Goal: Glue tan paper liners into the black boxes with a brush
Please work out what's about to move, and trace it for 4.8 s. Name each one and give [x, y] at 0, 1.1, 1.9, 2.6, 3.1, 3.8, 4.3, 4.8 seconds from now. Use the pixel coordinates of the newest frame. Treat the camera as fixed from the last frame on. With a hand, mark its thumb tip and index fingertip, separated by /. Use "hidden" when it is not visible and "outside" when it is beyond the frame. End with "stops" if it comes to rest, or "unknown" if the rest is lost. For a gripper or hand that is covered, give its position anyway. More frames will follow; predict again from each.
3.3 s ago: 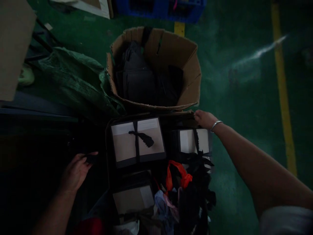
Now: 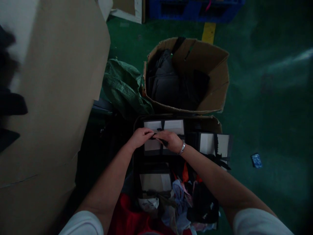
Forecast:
left hand: [154, 134]/[156, 134] [154, 140]/[159, 140] [145, 138]/[147, 137] [163, 138]/[167, 134] [158, 139]/[159, 140] [161, 142]/[162, 142] [162, 136]/[161, 132] [166, 138]/[163, 137]
right hand: [159, 141]/[152, 139] [157, 144]/[155, 142] [157, 131]/[157, 136] [162, 140]/[160, 140] [162, 136]/[160, 136] [161, 142]/[159, 138] [160, 136]/[161, 134] [165, 140]/[163, 138]

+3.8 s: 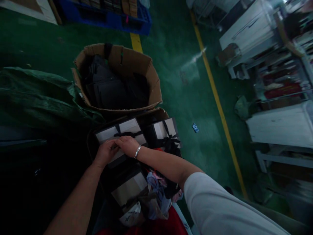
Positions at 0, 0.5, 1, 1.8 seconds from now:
left hand: [118, 147]/[120, 145] [116, 140]/[116, 137] [122, 141]/[120, 141] [116, 136]/[120, 136]
right hand: [119, 146]/[116, 143] [115, 141]/[116, 139] [121, 142]/[120, 141] [120, 138]/[120, 137]

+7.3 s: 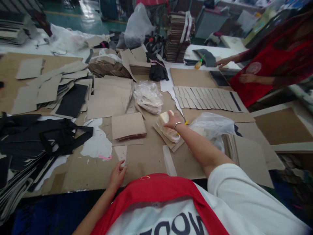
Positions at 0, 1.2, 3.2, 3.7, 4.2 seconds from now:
cream glue jug with yellow brush: [168, 125] [144, 153] [142, 158] stops
translucent white plastic bag: [211, 127] [211, 127] hidden [219, 136] [260, 155]
left hand: [125, 166]/[124, 160] [127, 146]/[126, 139] unknown
right hand: [163, 126]/[168, 111] [143, 165]/[137, 145] unknown

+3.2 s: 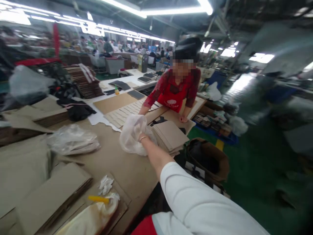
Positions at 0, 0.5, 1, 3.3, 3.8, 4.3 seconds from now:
translucent white plastic bag: hidden [145, 133] [159, 131] [114, 201] stops
small stack of tan paper liners: [51, 196] [51, 196] [51, 196] [52, 190] [56, 188] [53, 187]

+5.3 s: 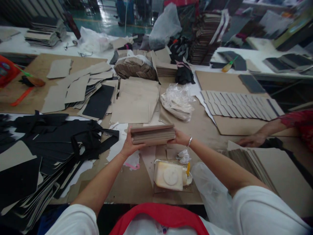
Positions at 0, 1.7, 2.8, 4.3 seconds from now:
right hand: [168, 142]/[166, 128] [164, 141]/[164, 133] [172, 134]/[176, 137] [193, 191]/[194, 188]

